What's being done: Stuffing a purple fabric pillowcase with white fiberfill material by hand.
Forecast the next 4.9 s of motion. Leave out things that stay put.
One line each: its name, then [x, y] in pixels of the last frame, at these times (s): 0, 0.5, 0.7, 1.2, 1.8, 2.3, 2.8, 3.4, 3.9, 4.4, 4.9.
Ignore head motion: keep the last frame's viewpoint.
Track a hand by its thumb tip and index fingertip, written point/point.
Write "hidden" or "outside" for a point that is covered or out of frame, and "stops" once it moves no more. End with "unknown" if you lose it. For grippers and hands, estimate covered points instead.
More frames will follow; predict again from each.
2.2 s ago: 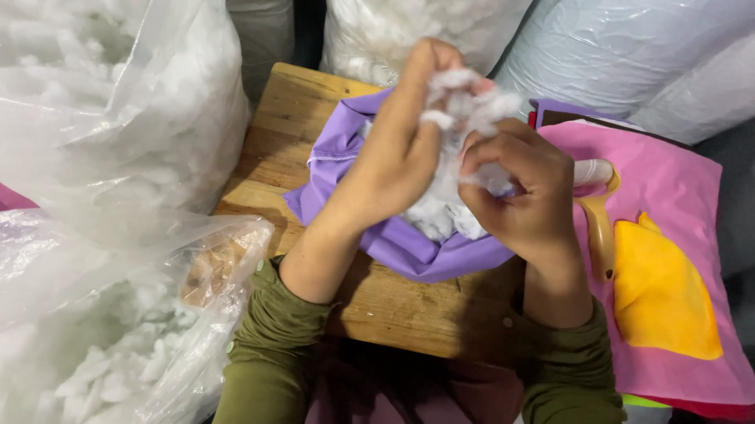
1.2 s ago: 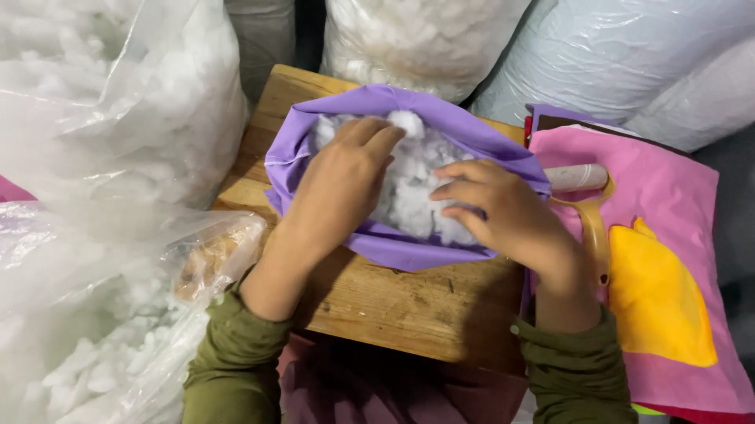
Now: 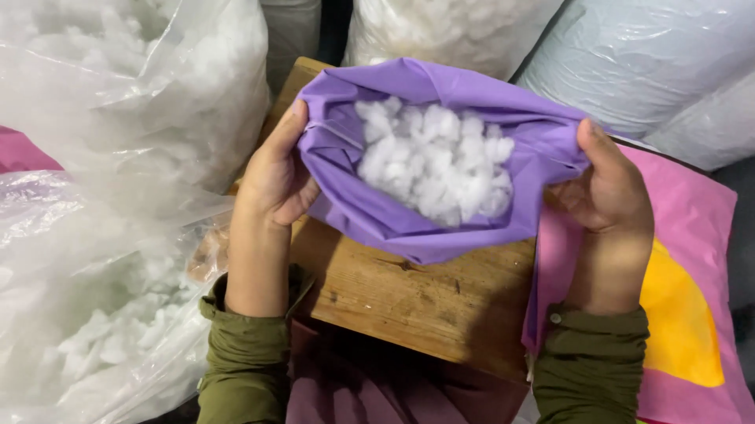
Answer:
purple fabric pillowcase: [434, 163] [450, 154] [454, 161] [433, 170] [438, 170] stops
clear plastic bag, partly filled with fiberfill: [106, 306] [106, 306] [106, 306] [106, 306] [106, 306] [106, 306] [106, 306] [114, 299] [130, 291] [110, 282] [110, 282]
handful of white fiberfill: hidden hidden hidden hidden hidden hidden hidden hidden hidden [8, 259] [160, 188]
left hand: [305, 106]/[335, 101] [303, 89]/[309, 69] [316, 109]/[311, 69] [285, 94]/[293, 73] [316, 120]/[295, 85] [424, 222]/[417, 212] [228, 289]/[228, 286] outside outside [79, 326]/outside [224, 307]/[40, 146]
right hand: [586, 122]/[563, 134] [615, 123]/[618, 136] [594, 147]/[631, 125] [582, 131]/[598, 124] [593, 143]/[566, 138] [511, 152]/[500, 144] [331, 262]/[313, 257] outside [154, 289]/[121, 295] outside [116, 183]/[129, 160]

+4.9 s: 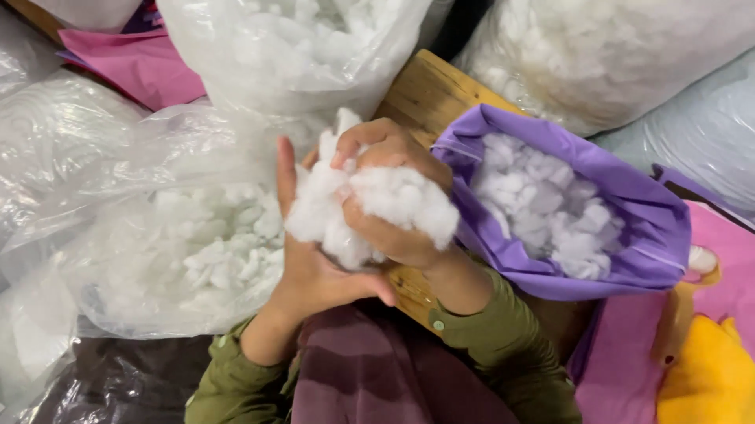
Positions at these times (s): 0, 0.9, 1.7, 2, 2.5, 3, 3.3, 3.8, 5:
handful of white fiberfill: [363, 200] [578, 193] [609, 205] [541, 161] [569, 151] [605, 188] [577, 93] [585, 91] [579, 153]
left hand: [383, 302]/[276, 141] [535, 183]/[581, 178] [562, 190]/[598, 177] [531, 151]/[579, 131] [553, 150]/[605, 133] [645, 184]/[634, 177] [582, 86]/[598, 84] [592, 90]/[625, 66] [538, 164]/[656, 121]
right hand: [343, 194]/[358, 179] [596, 228]/[641, 179] [624, 213]/[639, 201] [623, 211]/[631, 179] [560, 234]/[560, 236] [615, 205]/[623, 204] [576, 226]/[580, 203] [487, 228]/[490, 224] [665, 215]/[679, 185]

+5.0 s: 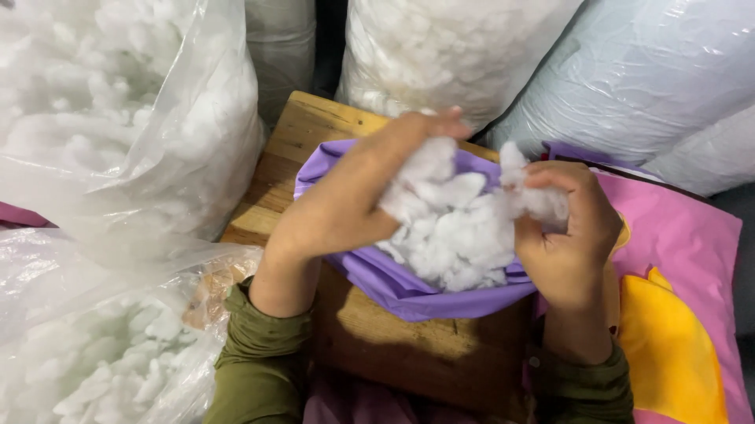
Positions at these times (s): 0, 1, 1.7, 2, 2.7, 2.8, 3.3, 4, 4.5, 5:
purple fabric pillowcase: [431, 241] [431, 241] [431, 241] [431, 241] [431, 241] [431, 241] [431, 241] [430, 213] [427, 217] [425, 226]
left hand: [387, 201]/[469, 135] [379, 193]/[450, 146] [412, 194]/[458, 180] [392, 167]/[414, 169] [406, 181]/[422, 181] [391, 174]/[409, 160] [412, 212]/[426, 201] [407, 202]/[410, 184] [417, 203]/[414, 201] [452, 233]/[457, 212]
right hand: [536, 212]/[532, 183] [484, 231]/[483, 197] [470, 209]/[463, 200] [505, 226]/[492, 224] [469, 228]/[452, 219] [489, 222]/[474, 214] [449, 257]/[436, 233] [500, 237]/[477, 202] [487, 241]/[476, 228] [490, 228]/[485, 209]

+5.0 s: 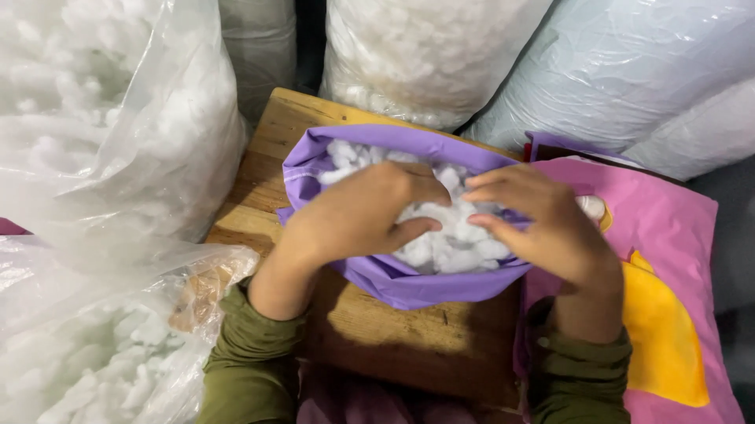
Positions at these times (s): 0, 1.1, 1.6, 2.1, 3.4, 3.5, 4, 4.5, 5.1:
purple fabric pillowcase: [410, 219] [419, 207] [456, 194] [441, 206] [442, 210] [442, 208] [424, 215] [427, 205] [433, 219]
left hand: [437, 225]/[441, 204] [262, 155]/[285, 165] [266, 133]/[273, 131] [255, 131]/[267, 107] [349, 256]/[324, 125] [339, 229]/[325, 126] [267, 171]/[275, 125] [293, 206]/[302, 132] [362, 232]/[362, 213]
right hand: [476, 219]/[470, 200] [583, 194]/[546, 195] [692, 189]/[661, 162] [636, 197]/[652, 179] [545, 255]/[561, 164] [550, 241]/[551, 169] [606, 227]/[595, 198] [591, 216]/[584, 196] [443, 340]/[439, 327]

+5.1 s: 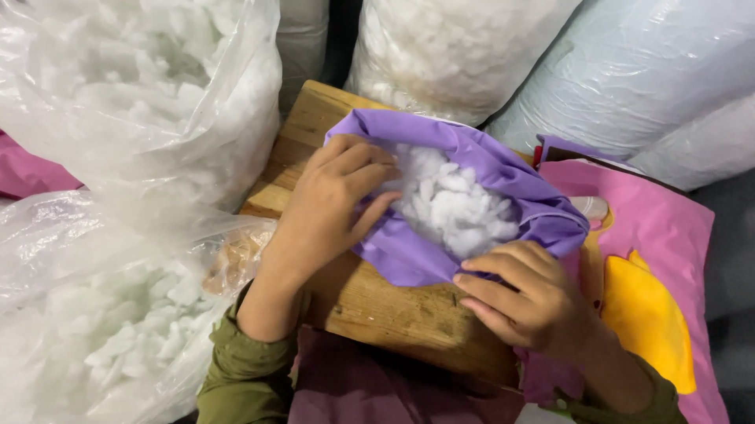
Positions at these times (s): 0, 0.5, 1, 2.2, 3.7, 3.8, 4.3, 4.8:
purple fabric pillowcase: [451, 200] [427, 200] stops
handful of white fiberfill: hidden hidden hidden [62, 344] [140, 305] [195, 283] [483, 117] [434, 125]
left hand: [397, 197]/[398, 181] [178, 309]/[181, 299] [55, 360]/[15, 325] [96, 340]/[18, 301] [119, 344]/[128, 281] [184, 322]/[182, 266] [520, 207]/[511, 75] [430, 130]/[423, 120]
right hand: [461, 292]/[458, 282] [279, 343]/[271, 339] [133, 279]/[94, 260] [59, 349]/[52, 361] [542, 166]/[601, 154] [533, 165]/[585, 173] [488, 178]/[516, 126] [497, 171]/[498, 182]

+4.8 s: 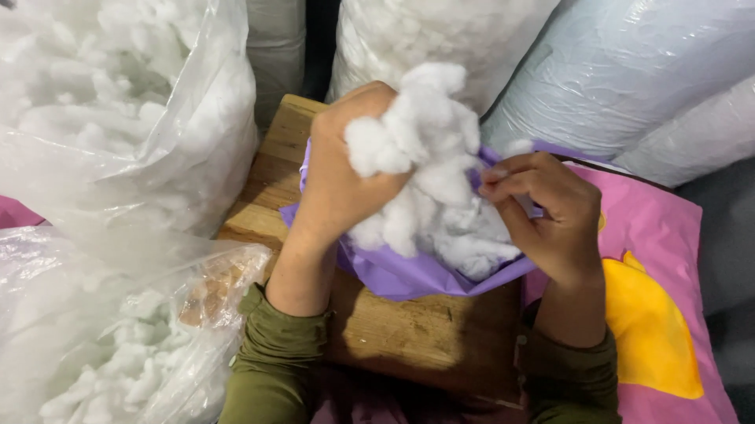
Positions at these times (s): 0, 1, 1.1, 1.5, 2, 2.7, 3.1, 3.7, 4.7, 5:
handful of white fiberfill: [415, 147] [464, 168] [465, 165] [372, 119] [402, 121] [453, 143] [411, 101] [443, 167] [406, 101] [406, 98]
left hand: [412, 152]/[404, 142] [463, 183]/[476, 148] [455, 176]/[472, 153] [380, 136]/[380, 109] [408, 136]/[418, 107] [447, 158]/[467, 120] [412, 121]/[423, 81] [424, 194]/[438, 162] [419, 119]/[428, 97] [411, 124]/[420, 114]
right hand: [485, 188]/[488, 201] [451, 227]/[478, 192] [463, 214]/[473, 200] [431, 239]/[402, 205] [433, 230]/[427, 215] [487, 205]/[484, 198] [430, 239]/[449, 204] [449, 217]/[435, 189] [521, 216]/[490, 174] [437, 234]/[429, 233]

